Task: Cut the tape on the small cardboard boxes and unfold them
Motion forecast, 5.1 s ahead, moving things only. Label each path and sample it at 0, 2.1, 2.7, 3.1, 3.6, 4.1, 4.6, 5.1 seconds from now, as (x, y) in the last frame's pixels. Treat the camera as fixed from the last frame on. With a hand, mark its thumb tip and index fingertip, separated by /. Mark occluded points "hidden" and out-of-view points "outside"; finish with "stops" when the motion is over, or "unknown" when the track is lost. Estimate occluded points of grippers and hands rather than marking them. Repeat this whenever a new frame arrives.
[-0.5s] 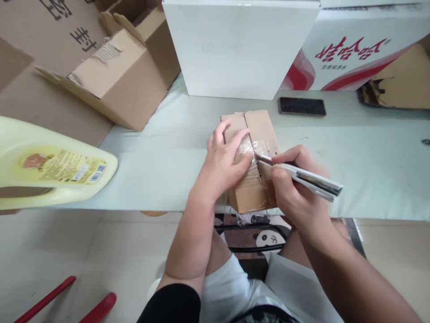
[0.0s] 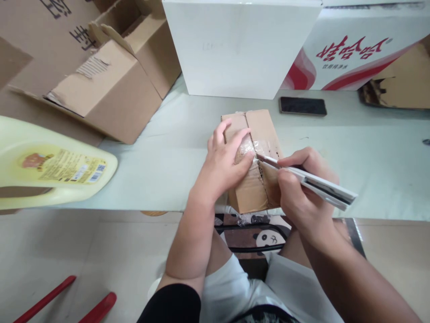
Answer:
white utility knife: (310, 181) (350, 170) (314, 174) (312, 173) (314, 173) (323, 174) (319, 154) (287, 153)
small taped cardboard box: (252, 161) (258, 161) (263, 154) (264, 153) (267, 153) (270, 152) (267, 150) (263, 150)
left hand: (250, 154)/(250, 134) (247, 152)/(249, 131) (250, 146)/(258, 148) (250, 143)/(256, 150) (247, 150)/(261, 153) (249, 146)/(271, 135) (253, 145)/(263, 144) (255, 143)/(258, 146)
right hand: (283, 169)/(279, 173) (322, 168)/(332, 159) (304, 169)/(305, 163) (304, 169)/(304, 163) (305, 170)/(304, 164) (311, 171)/(313, 161) (307, 160)/(306, 148) (292, 157)/(281, 145)

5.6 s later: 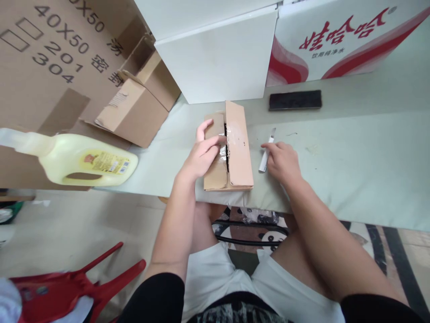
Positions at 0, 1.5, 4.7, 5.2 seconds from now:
small taped cardboard box: (227, 150) (223, 131) (233, 183) (226, 167)
left hand: (217, 144)/(225, 146) (186, 136)/(183, 138) unknown
right hand: (269, 154)/(261, 147) (269, 140)/(261, 144) (262, 153)/(259, 159) (270, 141)/(263, 147)

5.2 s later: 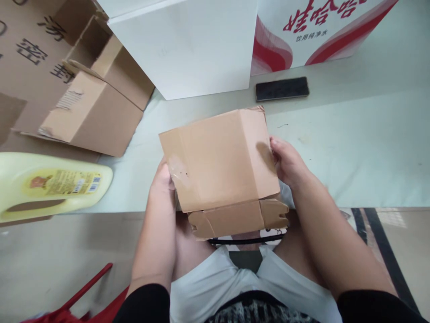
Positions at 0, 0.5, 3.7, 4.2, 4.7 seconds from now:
small taped cardboard box: (220, 170) (223, 170) hidden hidden (382, 35)
right hand: (267, 138)/(258, 143) (252, 152)/(253, 139) unknown

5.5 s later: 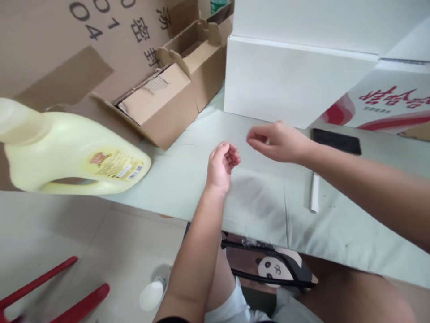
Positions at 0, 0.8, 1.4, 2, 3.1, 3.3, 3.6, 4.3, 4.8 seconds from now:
small cardboard box with torn flap: (161, 106) (172, 118) (341, 124) (310, 167) (309, 162) (305, 169) (304, 175) (303, 176) (296, 171)
left hand: (229, 144)/(232, 150) (241, 147)/(243, 156) (243, 152)/(240, 154) (278, 153)/(271, 137) unknown
right hand: (251, 142)/(250, 147) (183, 105)/(177, 110) (374, 157)/(354, 154) (374, 185)/(381, 171) (382, 203)/(386, 199) (427, 196)/outside (389, 204)/(385, 179) (372, 183)/(381, 168) (357, 179)/(346, 168)

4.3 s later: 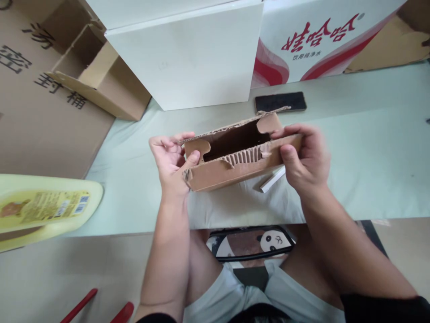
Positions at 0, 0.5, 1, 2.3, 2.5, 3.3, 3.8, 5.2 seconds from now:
small cardboard box with torn flap: (239, 157) (235, 154) (223, 139) (244, 140) (241, 143) (236, 146) (239, 147) (261, 158)
left hand: (202, 152)/(177, 147) (207, 159)/(207, 161) (176, 148)/(175, 149) (224, 156)/(229, 159) (214, 158)/(211, 161) (224, 166)/(239, 152) (224, 166)/(239, 151) (260, 186)/(272, 165)
right hand: (280, 148)/(283, 130) (274, 147)/(264, 138) (284, 146)/(270, 130) (261, 168)/(248, 153) (255, 171)/(241, 161) (252, 177)/(241, 169) (276, 165)/(276, 164) unknown

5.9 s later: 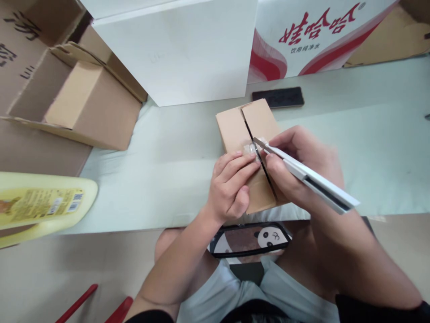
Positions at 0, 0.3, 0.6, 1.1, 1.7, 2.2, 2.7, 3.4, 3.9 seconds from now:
white utility knife: (306, 175) (301, 174) (296, 173) (303, 177) (301, 175) (307, 177) (314, 180) (324, 181) (368, 177)
right hand: (264, 157)/(271, 153) (264, 158)/(269, 155) (265, 158)/(264, 154) (267, 160)/(267, 156) (266, 159)/(267, 156) (267, 161)/(269, 158) (271, 163)/(273, 161) (276, 167)/(276, 168) (294, 165)/(292, 167)

